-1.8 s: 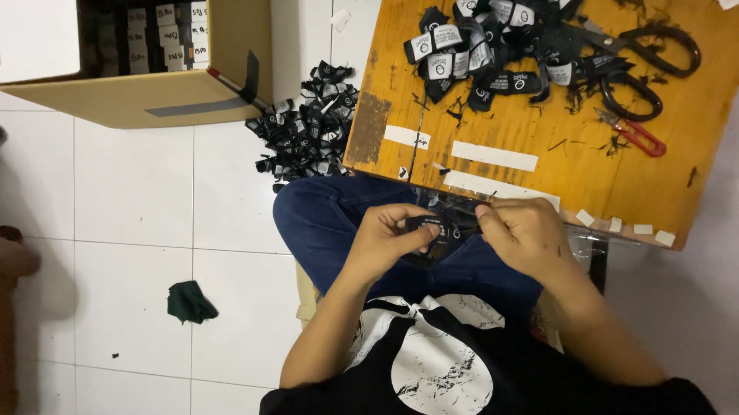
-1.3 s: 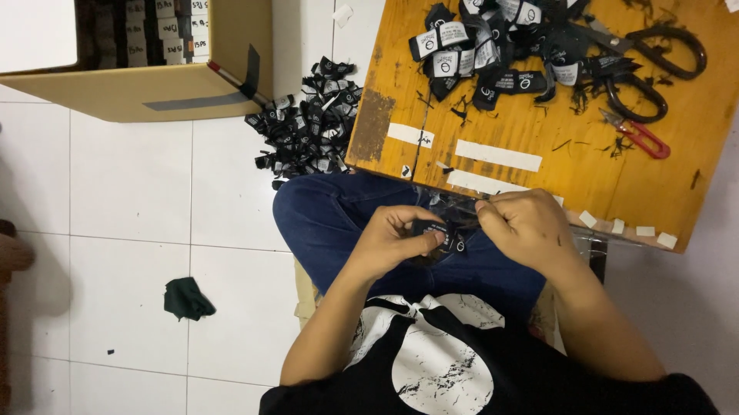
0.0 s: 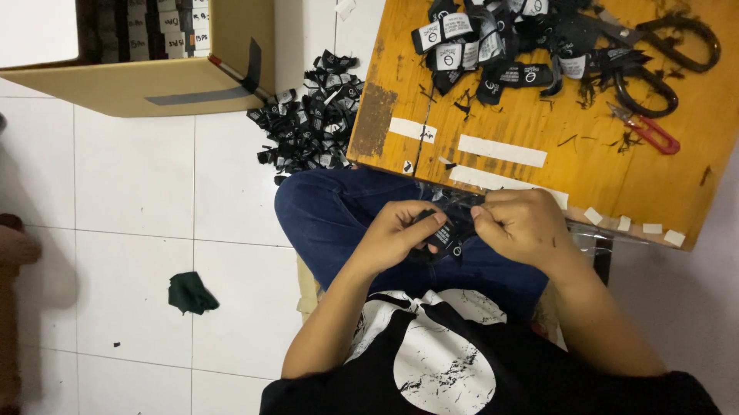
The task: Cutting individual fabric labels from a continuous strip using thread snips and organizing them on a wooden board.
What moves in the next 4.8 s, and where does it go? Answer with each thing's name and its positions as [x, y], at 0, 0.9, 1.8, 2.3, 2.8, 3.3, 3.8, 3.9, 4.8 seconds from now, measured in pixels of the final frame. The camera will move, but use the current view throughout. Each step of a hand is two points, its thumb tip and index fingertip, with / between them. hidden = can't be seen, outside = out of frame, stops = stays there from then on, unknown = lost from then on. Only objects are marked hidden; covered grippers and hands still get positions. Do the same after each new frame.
small metal thread snips: [469, 205] [470, 203] [572, 223] [513, 228] [552, 172] [530, 62] [447, 127] [440, 123] [457, 136]
black fabric label with white print: [442, 233] [444, 230] [535, 216] [489, 215] hidden hidden hidden hidden hidden
black fabric label with white tag: [523, 75] [523, 75] [523, 75] [523, 75] [523, 75] [513, 66] [391, 169] [387, 166] [394, 171]
left hand: [444, 220]/[450, 231] [445, 218]/[451, 225] [465, 229]/[472, 198] [464, 231]/[471, 227] [459, 231]/[466, 208] [409, 225]/[412, 207] [400, 164]/[414, 188] [394, 157]/[406, 189] [391, 160]/[406, 154]
right hand: [476, 204]/[511, 238] [479, 198]/[505, 239] [551, 224]/[552, 201] [504, 223]/[505, 212] [526, 170]/[532, 156] [519, 83]/[522, 67] [425, 163]/[424, 146] [419, 159]/[418, 145] [413, 156]/[417, 147]

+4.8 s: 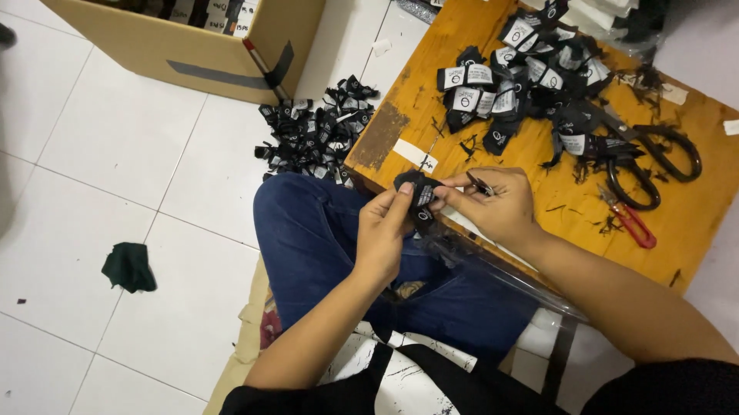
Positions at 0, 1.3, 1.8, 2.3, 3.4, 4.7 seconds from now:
small metal thread snips: [479, 184] [452, 188] [443, 217] [441, 217] [437, 215] [441, 210]
black fabric label with white tag: [420, 198] [403, 237] [407, 234] [410, 231] [412, 230] [417, 222]
left hand: [407, 190]/[421, 189] [423, 221]/[426, 216] stops
right hand: [432, 192]/[438, 184] [452, 191]/[442, 204] [439, 191]/[464, 234] [442, 189]/[463, 234] [441, 188]/[470, 238] [443, 183]/[473, 234]

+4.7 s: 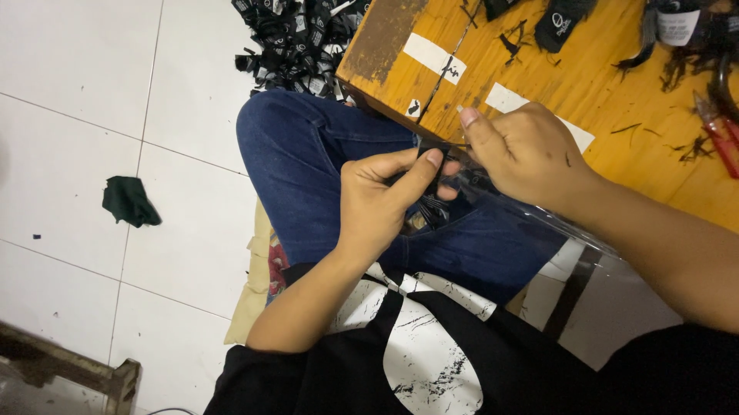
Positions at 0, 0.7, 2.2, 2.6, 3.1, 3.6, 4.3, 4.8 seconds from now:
left hand: [441, 158]/[445, 150] [438, 160]/[442, 152] [450, 162]/[454, 157] [447, 166]/[451, 158] [452, 164]/[455, 159] [444, 161]/[449, 153] [452, 165]/[456, 158] [459, 167]/[462, 162]

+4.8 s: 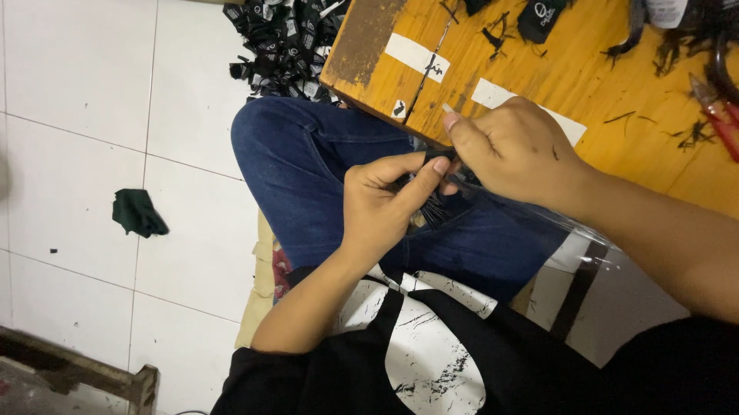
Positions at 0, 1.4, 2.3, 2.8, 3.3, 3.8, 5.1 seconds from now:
small metal thread snips: [455, 150] [494, 125] [485, 128] [487, 111] [489, 120] [460, 128] [446, 149]
black fabric label with white tag: [436, 181] [425, 183] [420, 159] [421, 157] [427, 171] [423, 166] [429, 173]
left hand: [449, 165]/[452, 160] [402, 148]/[438, 144] [416, 154]/[388, 91] [412, 147]/[383, 85] [402, 148]/[421, 138] [427, 158]/[426, 144] [431, 168]/[428, 154]
right hand: [450, 107]/[502, 176] [434, 165]/[438, 145] [433, 165]/[445, 148] [432, 147]/[442, 129] [433, 156]/[442, 143] [471, 92]/[447, 142] [448, 105]/[504, 165]

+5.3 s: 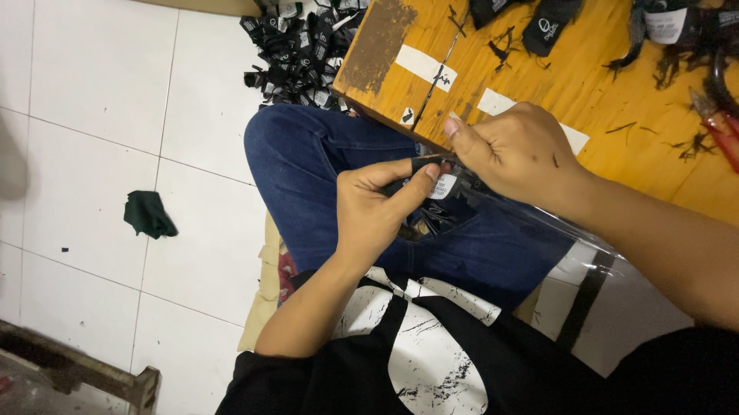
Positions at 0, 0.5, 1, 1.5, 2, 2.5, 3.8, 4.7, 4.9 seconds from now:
small metal thread snips: [453, 154] [454, 157] [455, 157] [456, 159] [456, 159] [465, 139] [500, 167] [497, 140] [494, 141]
black fabric label with white tag: [435, 179] [442, 181] [444, 181] [447, 183] [450, 185] [446, 182] [427, 176] stops
left hand: [439, 172]/[436, 161] [443, 177]/[440, 163] [445, 176]/[441, 165] [446, 178]/[443, 167] [450, 180]/[448, 172] [448, 176]/[445, 165] [414, 163]/[429, 139] [404, 144]/[420, 136] [450, 169]/[443, 143]
right hand: [454, 115]/[507, 174] [453, 115]/[508, 175] [454, 115]/[509, 175] [452, 119]/[511, 177] [452, 121]/[508, 177] [464, 104]/[475, 170] [449, 177]/[445, 174] [442, 166]/[451, 154] [440, 169]/[449, 156]

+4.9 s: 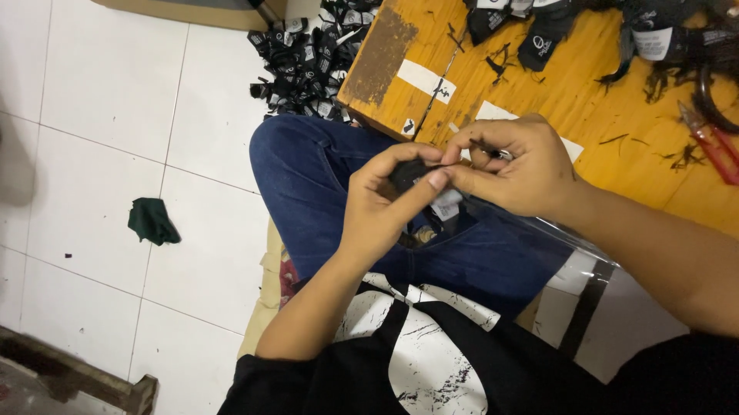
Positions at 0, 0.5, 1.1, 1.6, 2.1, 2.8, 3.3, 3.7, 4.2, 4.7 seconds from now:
small metal thread snips: [492, 151] [472, 148] [457, 162] stops
left hand: [450, 177]/[444, 153] [437, 179]/[432, 166] [432, 174]/[427, 164] [437, 178]/[431, 167] [437, 176]/[434, 166] [439, 174]/[435, 166] [437, 175]/[434, 165] [437, 175]/[434, 165] [439, 174]/[435, 166] [440, 181]/[437, 170]
right hand: [441, 177]/[449, 166] [482, 121]/[451, 147] [455, 134]/[490, 182] [450, 134]/[491, 183] [449, 133]/[496, 185] stops

